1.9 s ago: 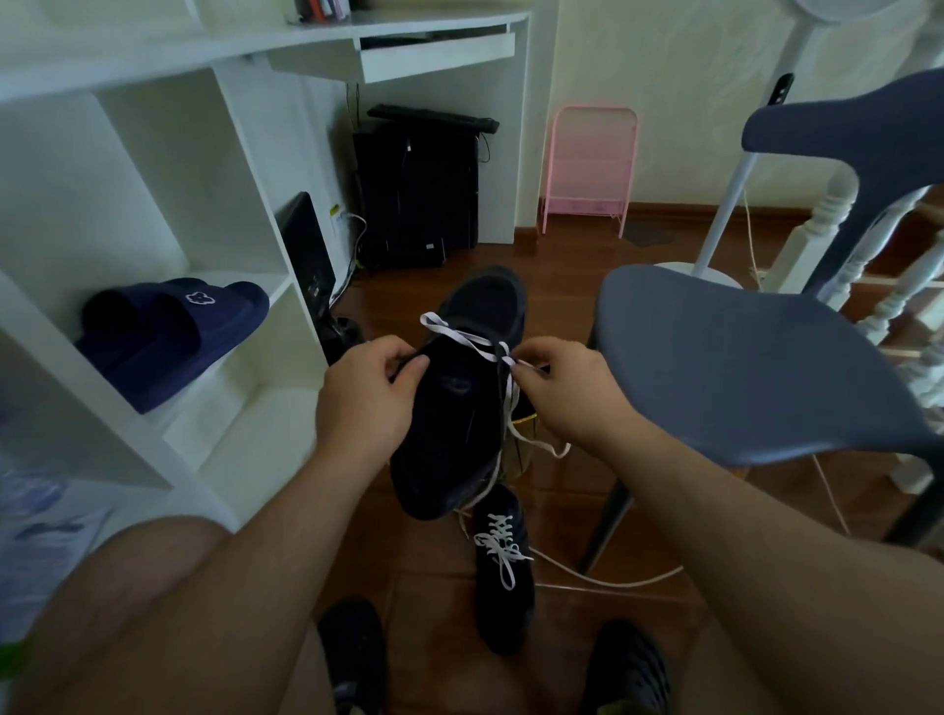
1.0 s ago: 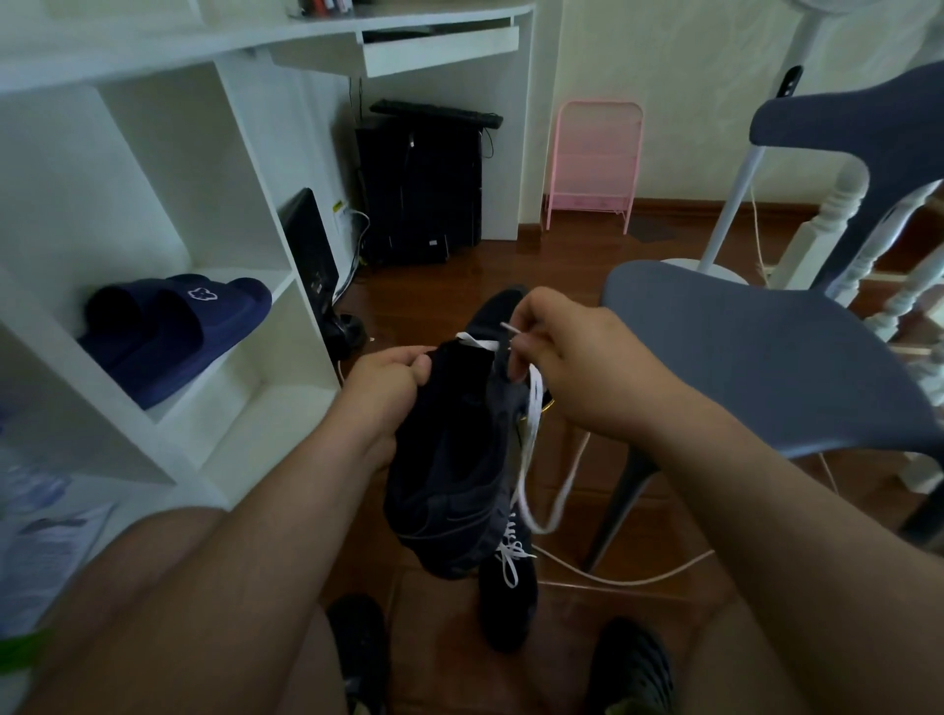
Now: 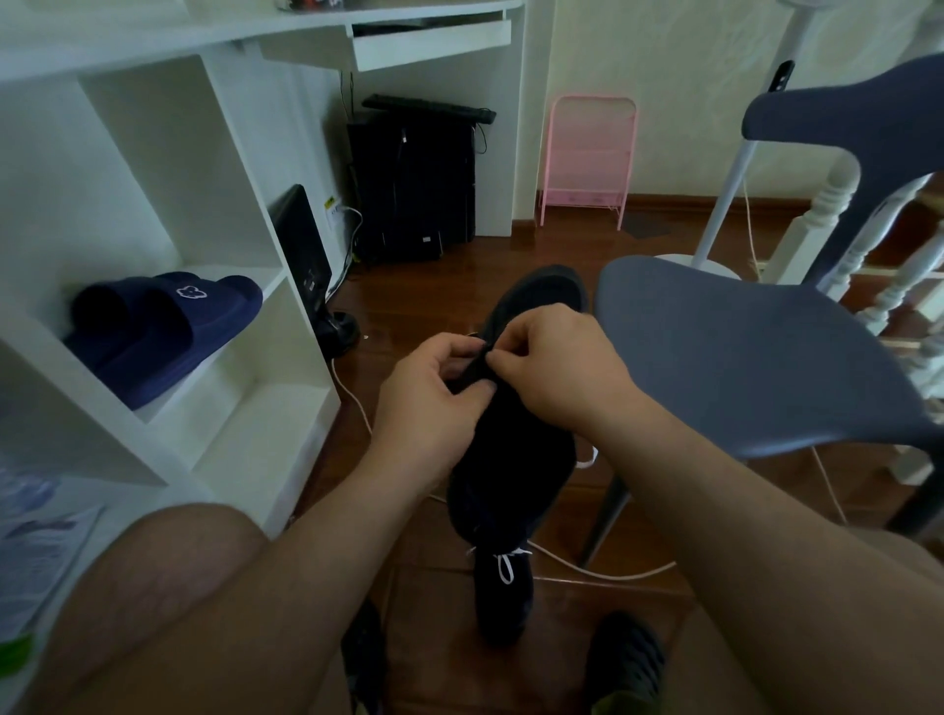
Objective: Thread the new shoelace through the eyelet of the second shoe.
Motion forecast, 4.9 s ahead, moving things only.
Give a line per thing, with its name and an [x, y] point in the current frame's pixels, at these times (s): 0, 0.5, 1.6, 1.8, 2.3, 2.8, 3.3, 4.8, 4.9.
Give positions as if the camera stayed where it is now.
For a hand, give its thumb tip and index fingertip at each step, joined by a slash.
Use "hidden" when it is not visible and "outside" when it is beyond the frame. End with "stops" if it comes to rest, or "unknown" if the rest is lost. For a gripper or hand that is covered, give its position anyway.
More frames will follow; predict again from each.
black sneaker: [513, 420] [503, 408] [527, 354] [562, 322] [528, 343] [535, 403] [522, 406] [532, 371] [523, 366]
white shoelace: [587, 458] [503, 343] [511, 297] [528, 283] [509, 290] [481, 353] [486, 331] [537, 314] [532, 314]
left hand: [487, 377]/[486, 339] [476, 371]/[462, 320] [453, 336]/[460, 371] [389, 384]/[375, 405] [476, 336]/[482, 367] [410, 334]/[434, 306] [506, 331]/[513, 283] [481, 375]/[466, 387] [468, 364]/[454, 378]
right hand: [489, 348]/[490, 359] [487, 361]/[519, 341] [587, 299]/[588, 313] [632, 278]/[629, 298] [595, 292]/[593, 307] [575, 324]/[560, 344] [561, 343]/[523, 358] [588, 316]/[566, 326] [589, 324]/[568, 332]

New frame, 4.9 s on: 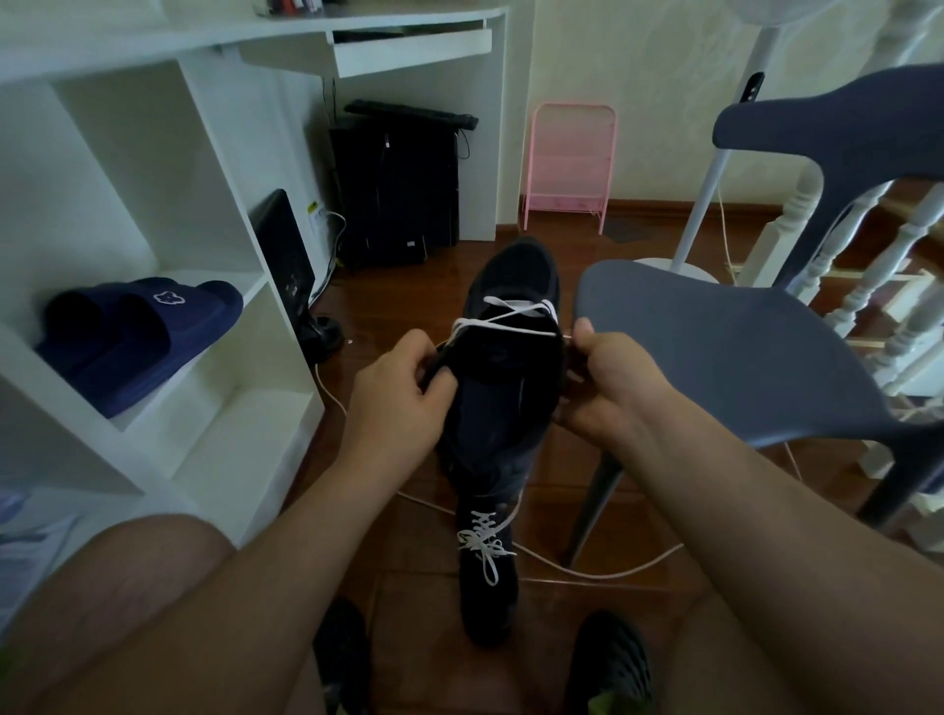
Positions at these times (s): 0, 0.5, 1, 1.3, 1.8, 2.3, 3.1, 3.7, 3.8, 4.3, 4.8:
black sneaker: [503, 369] [465, 370] [427, 366] [454, 398] [459, 410] [464, 389] [469, 375] [474, 398] [475, 402] [495, 405] [504, 430]
white shoelace: [512, 317] [471, 311] [448, 314] [466, 327] [468, 330] [479, 327] [482, 302] [474, 313] [478, 315] [489, 318] [536, 512]
left hand: [449, 367]/[435, 381] [408, 354]/[404, 364] [375, 352]/[371, 361] [421, 361]/[420, 346] [420, 377]/[449, 344] [412, 377]/[424, 368] [422, 376]/[440, 363] [425, 346]/[434, 341] [428, 349]/[440, 343] [444, 369]/[464, 361] [487, 400]/[482, 354]
right hand: [567, 326]/[547, 335] [539, 314]/[541, 330] [599, 334]/[607, 317] [465, 386]/[476, 371] [449, 372]/[449, 364] [512, 335]/[494, 314] [462, 347]/[457, 322] [481, 337]/[468, 332] [477, 340]/[464, 337] [482, 351]/[462, 349] [483, 361]/[491, 328]

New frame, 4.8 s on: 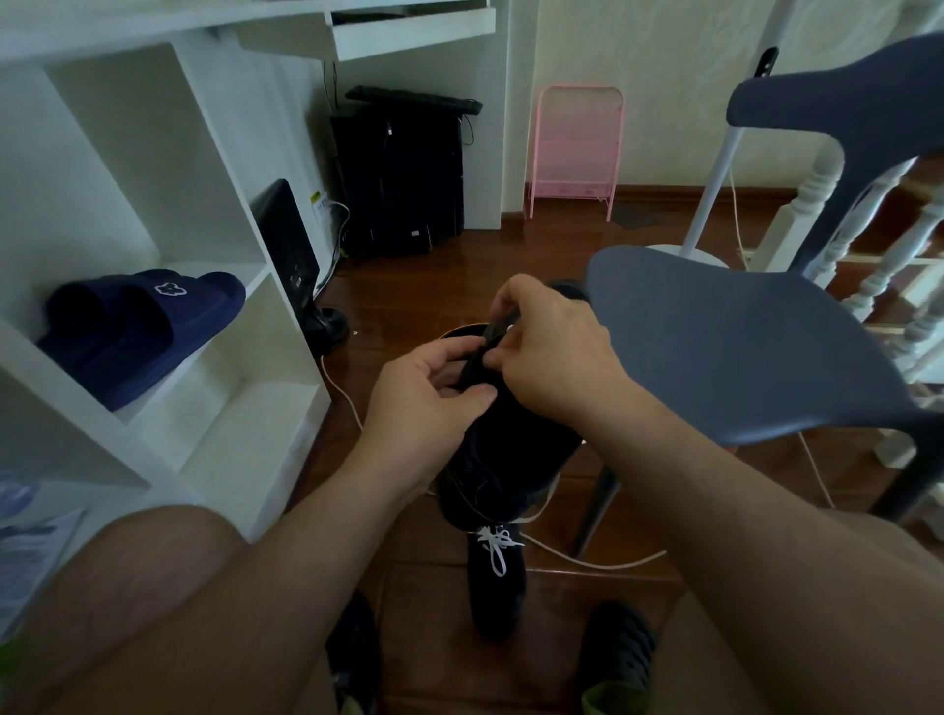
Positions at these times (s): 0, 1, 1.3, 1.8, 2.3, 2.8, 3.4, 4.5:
black sneaker: [509, 420] [485, 332] [526, 304] [497, 373] [473, 424] [497, 429] [519, 409] [481, 330]
white shoelace: [543, 504] [482, 284] [518, 268] [469, 319] [471, 338] [473, 364] [489, 338] [493, 338]
left hand: [491, 389]/[486, 342] [406, 317]/[422, 319] [333, 383]/[320, 364] [342, 324]/[320, 316] [500, 352]/[520, 343] [491, 356]/[486, 341] [492, 352]/[442, 343] [394, 346]/[405, 323]
right hand: [487, 349]/[494, 316] [534, 298]/[550, 330] [590, 260]/[593, 290] [534, 316]/[569, 349] [520, 357]/[511, 367] [502, 356]/[500, 355] [544, 335]/[540, 334] [520, 364]/[518, 332]

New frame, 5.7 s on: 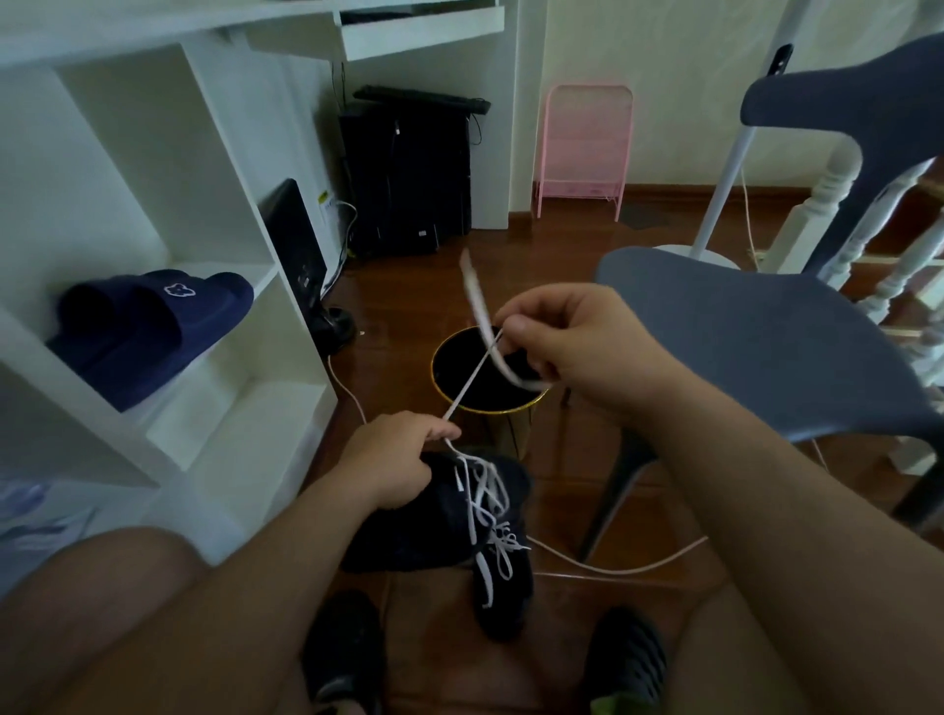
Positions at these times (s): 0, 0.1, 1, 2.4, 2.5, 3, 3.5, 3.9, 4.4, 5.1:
black sneaker: [435, 513] [424, 514] [439, 530] [427, 494] [434, 458] [487, 344] [501, 344] [507, 352] [513, 352] [507, 385]
white shoelace: [469, 450] [449, 448] [491, 501] [485, 473] [484, 445] [487, 359] [490, 351] [494, 354] [492, 352] [485, 356]
left hand: [414, 465]/[464, 425] [400, 467]/[450, 430] [432, 479]/[483, 434] [383, 465]/[432, 412] [373, 435]/[419, 395] [397, 391]/[442, 334] [435, 383]/[464, 319] [445, 379]/[464, 324] [450, 379]/[480, 315] [489, 412]/[471, 289]
right hand: [511, 325]/[497, 325] [523, 318]/[511, 310] [469, 413]/[477, 460] [569, 313]/[546, 308] [572, 306]/[557, 312] [511, 322]/[499, 330] [501, 305]/[485, 312] [507, 303]/[493, 301] [515, 296]/[497, 298] [502, 323]/[488, 314]

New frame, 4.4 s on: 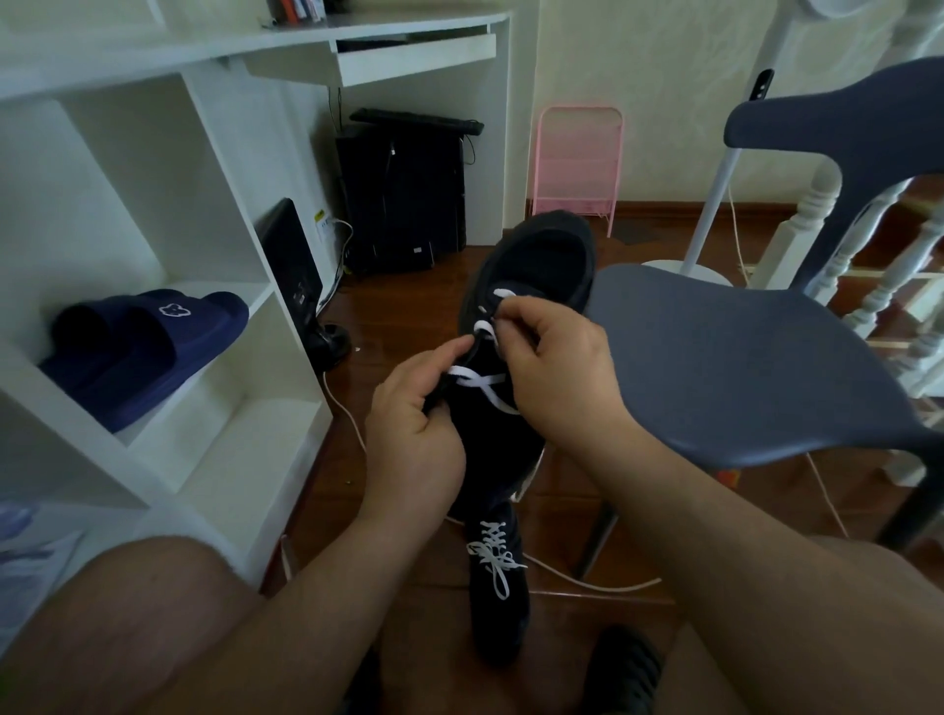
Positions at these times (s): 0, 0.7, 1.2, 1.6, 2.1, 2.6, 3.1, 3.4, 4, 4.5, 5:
black sneaker: [504, 372] [500, 405] [485, 411] [474, 380] [487, 359] [492, 354] [509, 357] [495, 365] [514, 394] [532, 384] [515, 432]
white shoelace: [484, 372] [477, 375] [478, 371] [472, 350] [499, 326] [494, 336] [513, 332] [501, 345] [499, 354] [514, 343] [515, 394]
left hand: [443, 398]/[472, 336] [482, 431]/[463, 310] [467, 412]/[438, 313] [448, 410]/[415, 303] [485, 404]/[440, 309] [409, 332]/[422, 334] [375, 423]/[356, 434] [445, 351]/[445, 353] [391, 367]/[387, 386] [393, 439]/[387, 431] [504, 352]/[517, 349]
right hand: [506, 316]/[488, 319] [493, 343]/[480, 335] [500, 345]/[501, 318] [489, 360]/[500, 379] [549, 329]/[545, 348] [556, 330]/[566, 353] [565, 327]/[569, 339] [554, 329]/[565, 350] [559, 328]/[543, 326] [596, 313]/[564, 323] [539, 356]/[508, 365]

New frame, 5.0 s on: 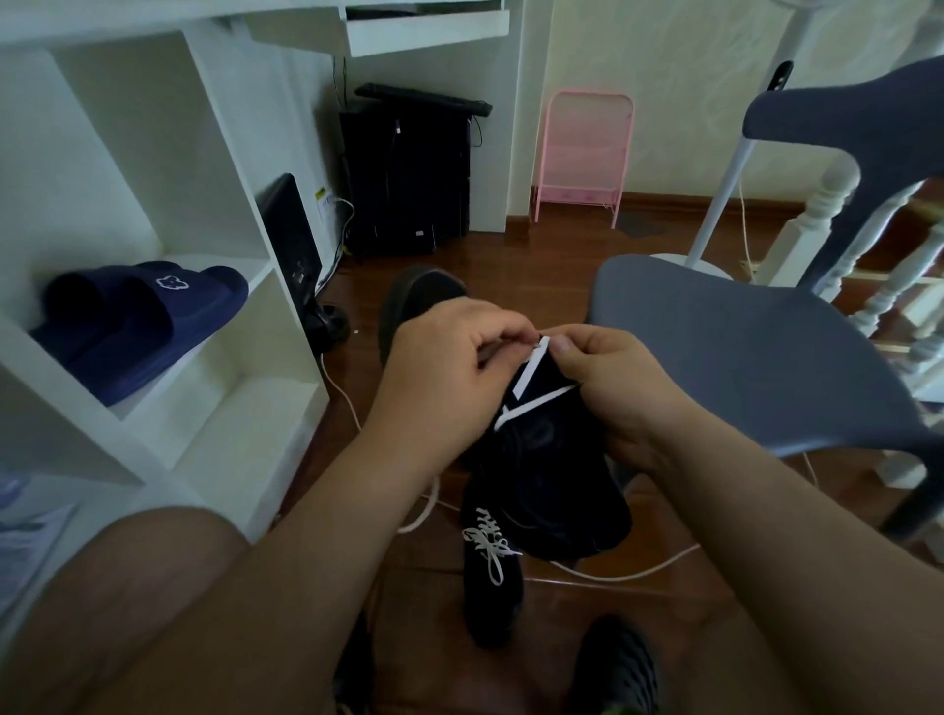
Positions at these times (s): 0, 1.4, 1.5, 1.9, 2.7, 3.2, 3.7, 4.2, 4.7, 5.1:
black sneaker: [524, 420] [536, 360] [534, 357] [495, 343] [485, 349] [479, 356] [471, 365] [495, 379] [519, 386] [531, 380]
white shoelace: [528, 380] [538, 320] [532, 318] [499, 324] [490, 334] [487, 337] [487, 348] [491, 368] [503, 348] [510, 346]
left hand: [519, 337]/[532, 334] [533, 407]/[494, 368] [495, 384]/[482, 359] [429, 366]/[426, 347] [413, 355]/[411, 343] [413, 357]/[414, 345] [406, 355]/[407, 341] [440, 362]/[446, 324] [490, 349]/[486, 330] [490, 374]/[492, 325]
right hand: [551, 344]/[519, 351] [604, 290]/[587, 319] [593, 292]/[578, 321] [605, 272]/[595, 301] [534, 355]/[532, 357] [543, 355]/[538, 362] [571, 395]/[592, 405] [511, 349]/[499, 330] [504, 320]/[502, 327] [514, 327]/[542, 320]

